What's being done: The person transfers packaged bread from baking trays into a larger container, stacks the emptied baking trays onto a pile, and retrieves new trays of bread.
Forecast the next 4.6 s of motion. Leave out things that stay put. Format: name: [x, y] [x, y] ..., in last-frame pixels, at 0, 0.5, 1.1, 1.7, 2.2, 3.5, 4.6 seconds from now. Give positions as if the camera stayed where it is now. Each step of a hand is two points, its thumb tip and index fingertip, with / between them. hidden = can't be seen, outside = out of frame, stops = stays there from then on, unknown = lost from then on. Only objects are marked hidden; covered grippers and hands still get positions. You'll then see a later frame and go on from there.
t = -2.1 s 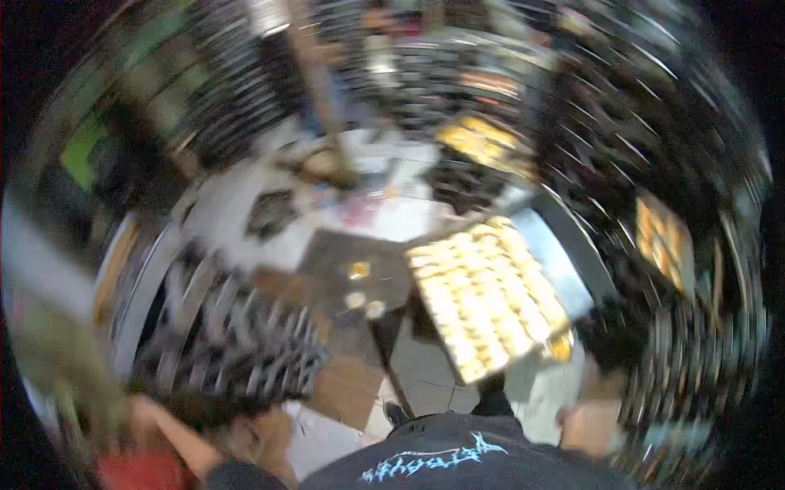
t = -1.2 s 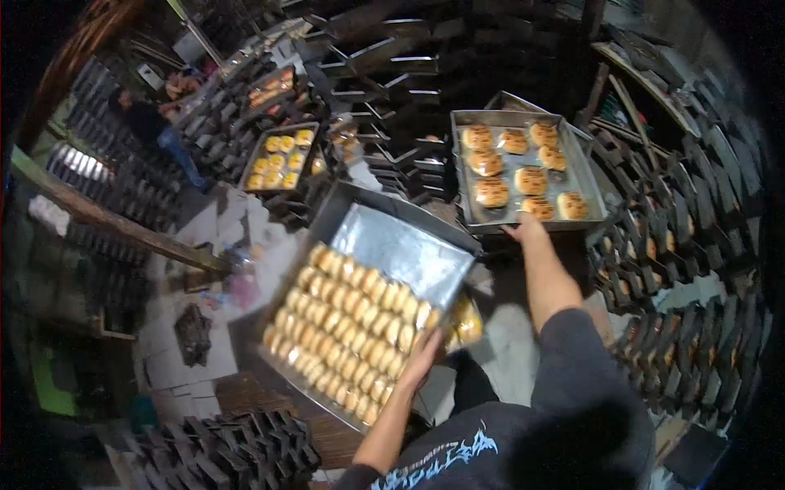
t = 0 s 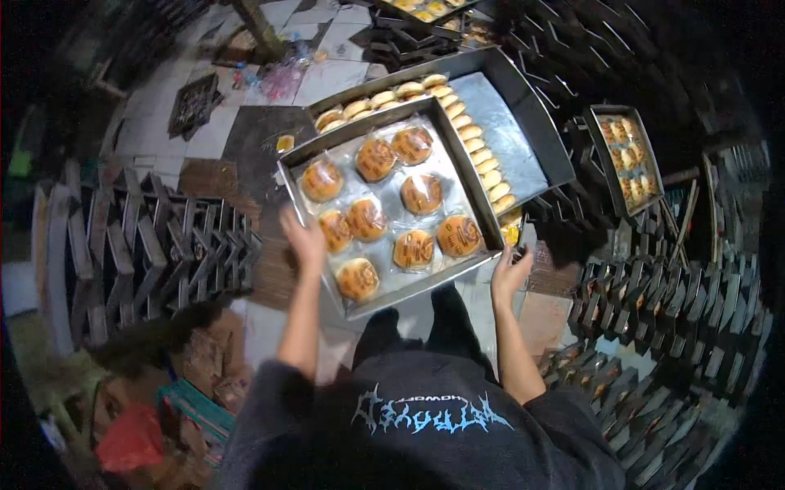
bunch of five wrapped buns: [417, 196] [453, 230] [433, 194] [369, 137] [412, 123] [510, 157] [513, 172]
bunch of four wrapped buns: [343, 229] [339, 224] [339, 224] [339, 224] [339, 224] [339, 224] [367, 268]
left hand: [314, 212]/[301, 204] [432, 238]/[435, 244] [399, 187]/[396, 195] [339, 128]/[365, 130] [385, 113]/[404, 116] [543, 167]/[529, 149] [346, 248]/[343, 251]
right hand: [493, 245]/[506, 242] [464, 220]/[472, 217] [439, 158]/[441, 173] [381, 113]/[390, 122] [424, 97]/[428, 107] [502, 131]/[497, 140] [369, 246]/[377, 245]

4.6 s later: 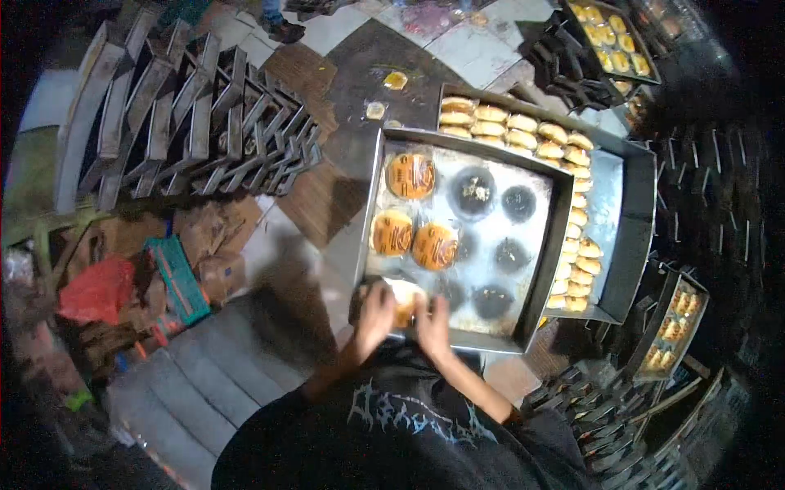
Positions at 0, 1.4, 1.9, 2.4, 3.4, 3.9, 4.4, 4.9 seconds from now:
bunch of four wrapped buns: [402, 300] [418, 183] [474, 245] [620, 215] [598, 222] [594, 218] [590, 208] [592, 217]
left hand: [395, 278]/[391, 272] [386, 167]/[412, 166] [467, 230]/[495, 224] [642, 217]/[640, 193] [581, 300]/[587, 274] [585, 269]/[591, 246] [623, 180]/[603, 173] [628, 189]/[612, 189]
right hand: [418, 287]/[425, 285] [405, 155]/[438, 145] [514, 241]/[507, 214] [644, 202]/[631, 200] [614, 191]/[609, 181] [613, 191]/[609, 180] [609, 220]/[610, 208] [624, 204]/[618, 199]

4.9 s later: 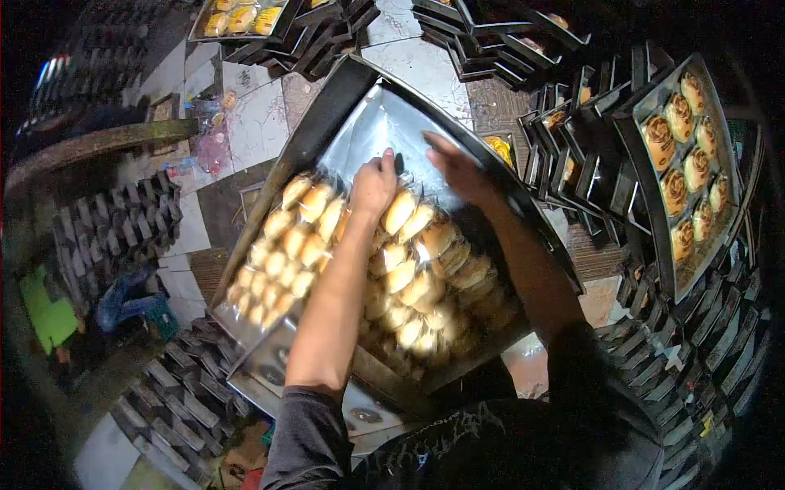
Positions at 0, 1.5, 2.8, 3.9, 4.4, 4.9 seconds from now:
square metal baking tray: [329, 390] outside hidden hidden hidden hidden
square metal baking tray: [687, 169] [687, 169] [687, 169] [650, 280] [422, 389] [325, 381]
bunch of four wrapped buns: hidden hidden hidden [696, 286] [464, 429] [347, 423]
bunch of five wrapped buns: hidden hidden hidden hidden [392, 411] [300, 390]
left hand: [394, 149]/[389, 166] outside [283, 400]/[283, 397] [586, 366]/[582, 336] [300, 413]/[298, 392] [331, 435]/[330, 427]

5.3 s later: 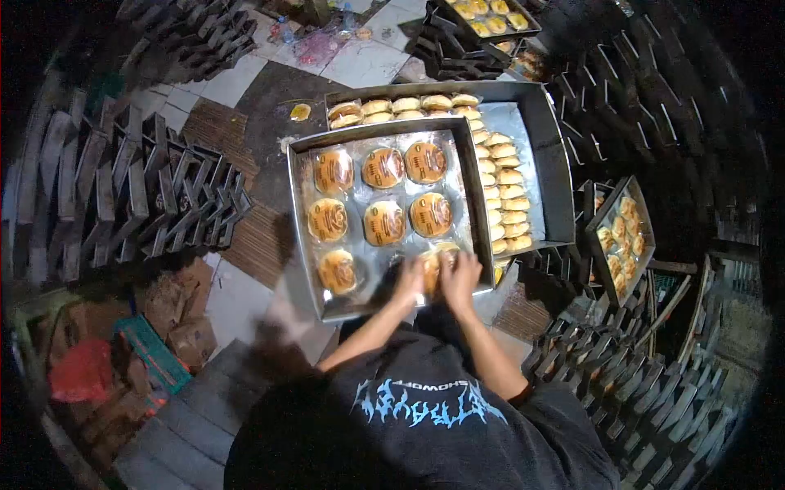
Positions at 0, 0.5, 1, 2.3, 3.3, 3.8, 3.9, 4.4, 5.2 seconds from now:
bunch of four wrapped buns: [438, 266] [442, 207] [431, 144] [496, 108] [492, 116] stops
bunch of five wrapped buns: [350, 211] [350, 211] [350, 211] [350, 211] [350, 211] [383, 166] [381, 163] [333, 146] [332, 223]
left hand: [415, 252]/[414, 253] [422, 189]/[412, 190] [418, 120]/[423, 128] [516, 129]/[507, 112] [405, 248]/[388, 249] [375, 159]/[359, 167] [370, 139]/[358, 154] [316, 132]/[310, 145] [304, 219]/[310, 221]
right hand: [441, 250]/[454, 251] [452, 188]/[458, 192] [447, 121]/[447, 138] [510, 95]/[505, 93] [523, 155]/[514, 156] [404, 164]/[403, 170] [402, 152]/[396, 159] [354, 137]/[362, 144] [346, 211]/[354, 200]

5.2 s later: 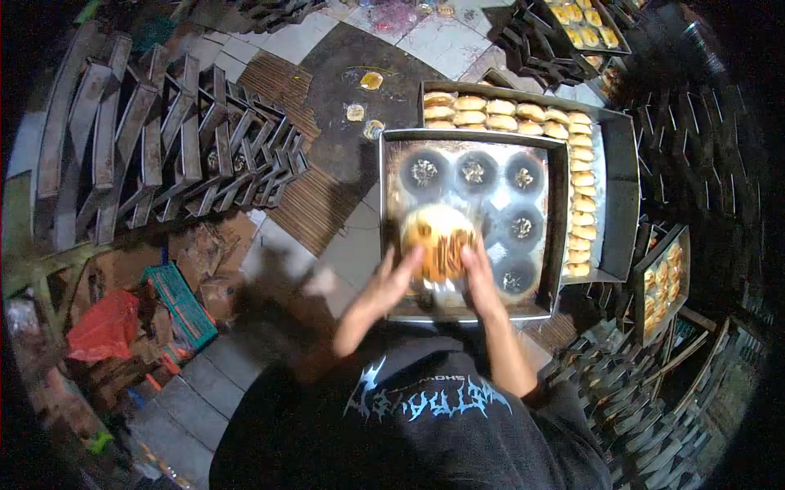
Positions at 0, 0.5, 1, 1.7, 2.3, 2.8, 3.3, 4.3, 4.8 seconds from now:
square metal baking tray: [472, 224] [472, 224] [472, 224] [472, 224] [472, 224] [472, 224] [472, 225] hidden [31, 145]
bunch of five wrapped buns: [439, 245] [423, 276] [568, 266] [626, 250] [600, 244] stops
left hand: [417, 243]/[406, 230] [396, 276]/[403, 264] [586, 248]/[580, 237] [633, 222]/[641, 235] [624, 275]/[617, 262] [620, 290]/[615, 275] [399, 290]/[393, 283] unknown
right hand: [461, 240]/[460, 220] [445, 274]/[451, 260] [609, 272]/[596, 245] [647, 240]/[635, 244] [594, 218]/[591, 216] [604, 210]/[601, 209] [547, 288]/[547, 285] unknown

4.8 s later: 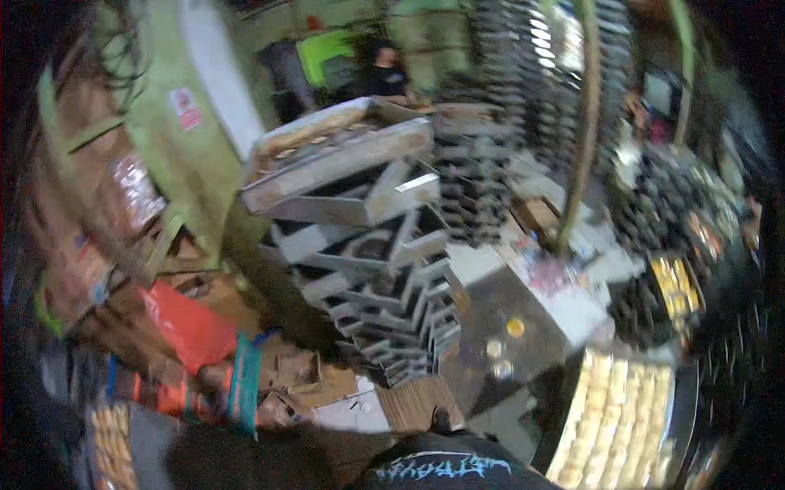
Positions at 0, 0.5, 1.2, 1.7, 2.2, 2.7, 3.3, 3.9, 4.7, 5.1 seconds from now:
bunch of four wrapped buns: hidden hidden hidden hidden [610, 466] [584, 477] [601, 437] [627, 433] [692, 402] [684, 419]
left hand: [360, 422]/[364, 420] [377, 409]/[383, 409] outside outside [538, 479]/[536, 473] [583, 466]/[578, 468] [593, 432]/[590, 431] [622, 423]/[607, 423] [692, 398]/[684, 400] [693, 401]/[685, 406]
right hand: [520, 448]/[520, 452] outside unknown

